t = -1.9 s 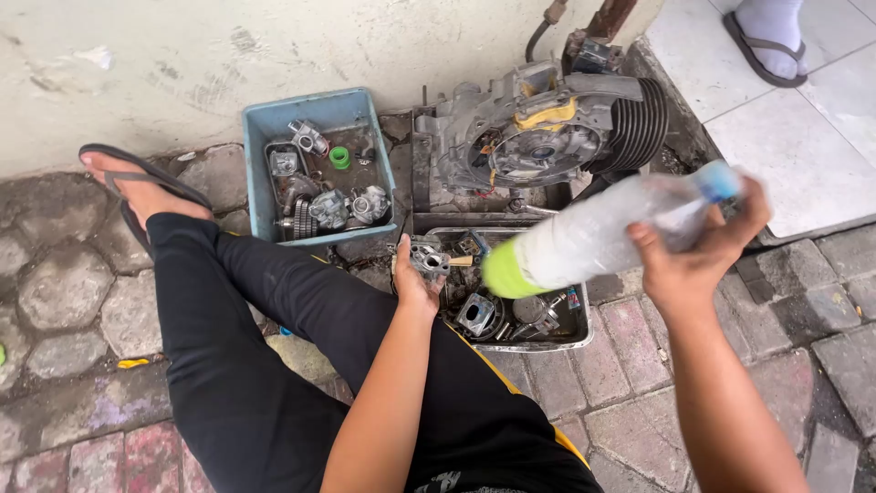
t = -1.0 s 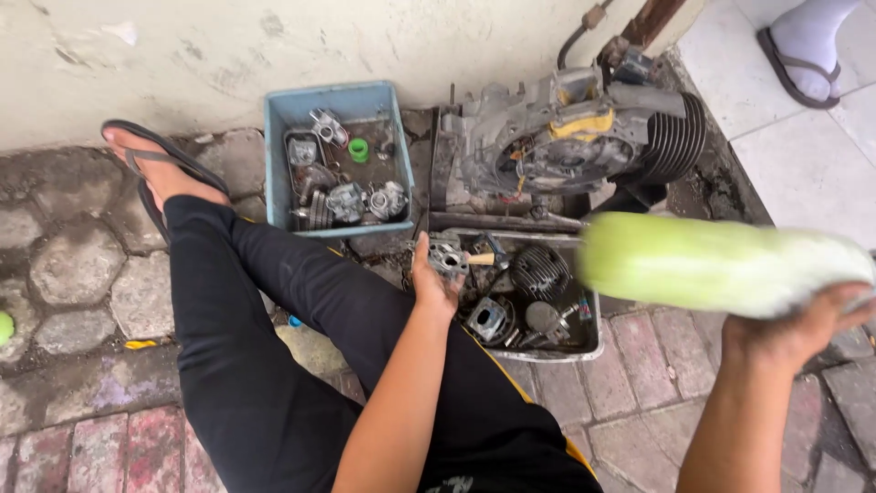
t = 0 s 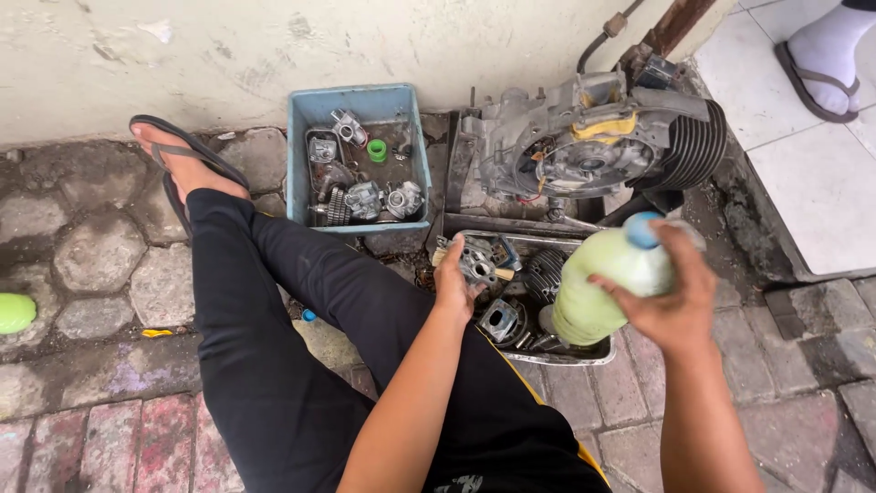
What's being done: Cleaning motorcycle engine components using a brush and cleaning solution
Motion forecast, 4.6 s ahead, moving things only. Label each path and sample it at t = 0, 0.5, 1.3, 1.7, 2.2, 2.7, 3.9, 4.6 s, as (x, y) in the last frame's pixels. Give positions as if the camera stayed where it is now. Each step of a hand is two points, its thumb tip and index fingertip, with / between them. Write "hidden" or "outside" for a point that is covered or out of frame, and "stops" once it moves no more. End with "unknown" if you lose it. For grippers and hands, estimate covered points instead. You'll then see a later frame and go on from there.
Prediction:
plastic bottle with blue cap and green liquid: (609, 281) (586, 216) (571, 299) (578, 339) (584, 321) (580, 338) (590, 337) (591, 296)
metal carburetor body: (476, 263) (465, 266) (479, 266) (486, 271) (488, 270) (489, 268) (484, 269) (497, 270)
wooden-handled paintbrush: (498, 273) (445, 253) (437, 253) (449, 247) (454, 247) (452, 248) (446, 251) (463, 249)
left hand: (461, 237)/(462, 242) (465, 242)/(473, 239) (463, 237)/(462, 244) (481, 245)/(477, 253) (492, 249)/(483, 255) (491, 248)/(480, 254) (484, 244)/(474, 253) (490, 244)/(487, 255)
right hand: (595, 285)/(652, 229) (617, 209)/(676, 166) (566, 350)/(570, 303) (577, 377)/(585, 343) (589, 351)/(598, 325) (585, 367)/(589, 342) (596, 362)/(600, 335) (597, 323)/(605, 298)

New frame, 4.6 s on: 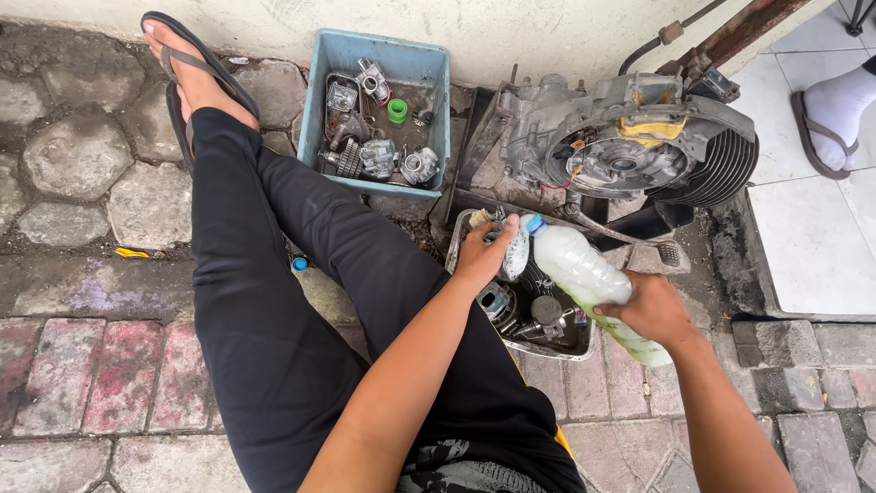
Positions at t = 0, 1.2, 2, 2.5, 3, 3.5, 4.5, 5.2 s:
plastic bottle with blue cap and green liquid: (594, 288) (601, 293) (609, 320) (607, 300) (612, 305) (633, 304) (677, 355) (677, 355)
wooden-handled paintbrush: (480, 219) (493, 220) (475, 218) (488, 221) (530, 268) (534, 272) (544, 264) (599, 253)
left hand: (510, 218)/(501, 230) (530, 235)/(515, 234) (500, 212)/(494, 218) (505, 214)/(509, 227) (504, 215)/(503, 226) (489, 218)/(498, 231) (496, 207)/(513, 227) (492, 211)/(504, 219)
right hand: (596, 313)/(606, 292) (612, 316)/(617, 291) (620, 346)/(627, 317) (610, 332)/(624, 314) (613, 334)/(626, 317) (603, 329)/(623, 313) (612, 354)/(644, 381) (615, 260)/(611, 257)

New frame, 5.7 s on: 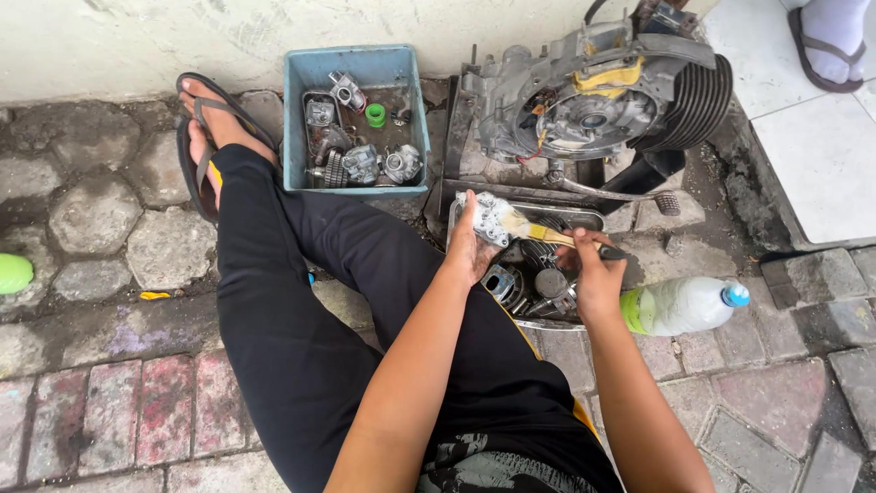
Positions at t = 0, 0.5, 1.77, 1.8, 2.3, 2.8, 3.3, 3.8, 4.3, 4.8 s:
metal carburetor body: (490, 219) (505, 226) (490, 219) (489, 220) (486, 220) (507, 224) (511, 230) (507, 228) (510, 230) (520, 240)
wooden-handled paintbrush: (554, 237) (563, 239) (547, 246) (548, 247) (531, 248) (575, 231) (570, 241) (551, 240) stops
left hand: (470, 189)/(489, 202) (494, 200)/(499, 211) (485, 205)/(478, 215) (484, 206)/(476, 216) (484, 203)/(464, 215) (527, 247)/(500, 218) (528, 258)/(501, 224) (523, 248)/(493, 217) (530, 255)/(501, 224) (533, 269)/(510, 225)
right hand: (577, 229)/(566, 234) (585, 232)/(572, 237) (564, 240)/(555, 243) (566, 239)/(558, 244) (533, 252)/(535, 248) (585, 235)/(580, 228) (576, 242)/(571, 243) (558, 251)/(553, 248) (567, 245)/(562, 243) (564, 244)/(555, 247)

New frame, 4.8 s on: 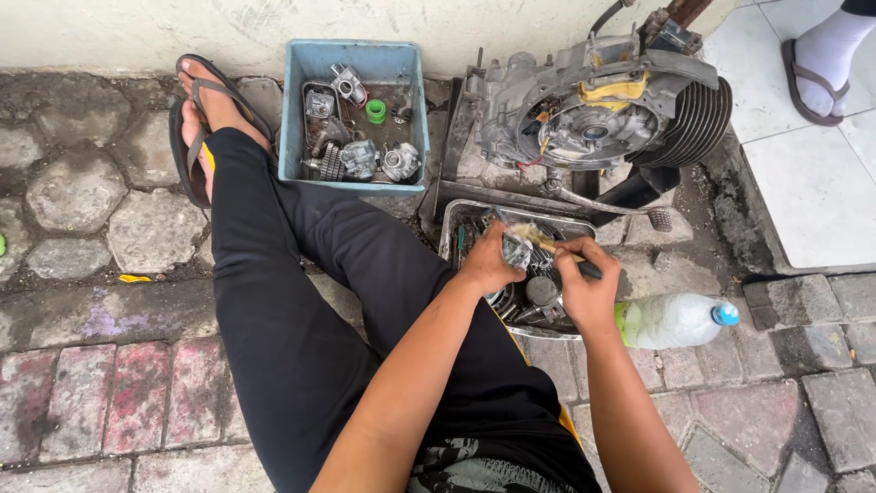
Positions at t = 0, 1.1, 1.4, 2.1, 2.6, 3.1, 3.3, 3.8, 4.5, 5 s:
metal carburetor body: (515, 245) (505, 235) (501, 230) (494, 228) (497, 229) (493, 227) (493, 229) (488, 225) (491, 229) (481, 225)
wooden-handled paintbrush: (552, 248) (556, 243) (555, 248) (552, 256) (545, 259) (540, 255) (546, 256) (536, 260) (555, 252) (540, 246)
left hand: (526, 275)/(506, 229) (521, 254)/(495, 230) (520, 246)/(494, 227) (498, 218)/(479, 219) (490, 217)/(473, 220) (489, 217)/(472, 220) (487, 214)/(478, 222) (484, 210)/(475, 217) (500, 220)/(477, 216) (476, 201)/(479, 212)
right hand: (559, 251)/(550, 254) (567, 246)/(558, 245) (561, 248)/(554, 250) (558, 261)/(552, 259) (550, 267)/(543, 263) (546, 266)/(538, 261) (548, 264)/(540, 261) (540, 271)/(533, 268) (565, 261)/(558, 257) (557, 258)/(551, 251)

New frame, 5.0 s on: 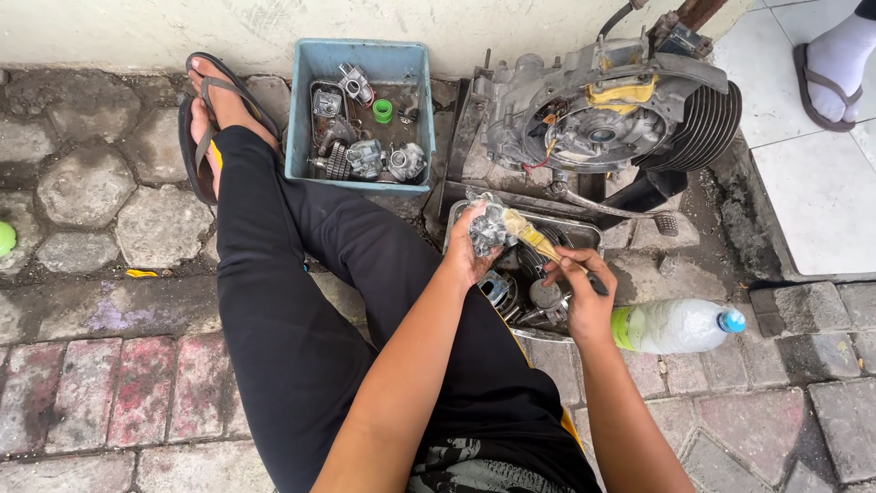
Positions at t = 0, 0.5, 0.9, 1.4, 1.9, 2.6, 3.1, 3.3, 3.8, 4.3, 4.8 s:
metal carburetor body: (487, 226) (477, 223) (480, 223) (503, 234) (503, 234) (490, 226) (487, 222) (492, 223) (498, 229) (500, 235) (501, 239)
wooden-handled paintbrush: (546, 248) (538, 255) (559, 240) (567, 256) (556, 240) (554, 245) (542, 256) (560, 242) (547, 234) (545, 236) (538, 233)
left hand: (483, 202)/(485, 213) (466, 194)/(478, 202) (470, 211)/(477, 204) (497, 225)/(492, 226) (498, 212)/(500, 219) (480, 202)/(498, 201) (473, 204)/(490, 208) (474, 203)/(488, 213) (487, 204)/(497, 222) (484, 212)/(494, 222) (492, 213)/(506, 220)
right hand: (563, 260)/(557, 253) (550, 259)/(543, 254) (574, 249)/(568, 239) (584, 261)/(573, 252) (566, 255)/(565, 246) (562, 252)/(558, 249) (549, 262)/(547, 257) (570, 253)/(568, 246) (545, 227)/(546, 235) (548, 234)/(545, 244) (538, 239)/(536, 235)

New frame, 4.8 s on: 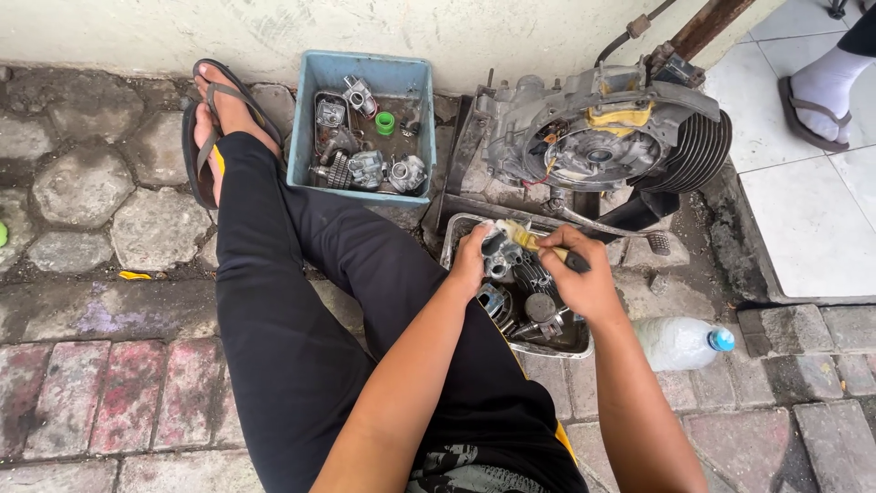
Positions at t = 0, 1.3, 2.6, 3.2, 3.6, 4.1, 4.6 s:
metal carburetor body: (500, 251) (503, 240) (518, 250) (527, 257) stops
wooden-handled paintbrush: (539, 245) (573, 258) (576, 275) (568, 273) (567, 274) (579, 268) (590, 263)
left hand: (492, 225)/(505, 232) (497, 215)/(499, 222) (512, 223)/(521, 233) (518, 229)/(512, 234) (515, 233)/(520, 236) (525, 236)/(525, 245) (515, 228)/(521, 240)
right hand: (539, 251)/(537, 247) (582, 258)/(581, 260) (582, 280)/(582, 280) (570, 263)/(565, 267) (569, 264)/(560, 268) (591, 260)/(576, 258) (606, 273)/(595, 265)

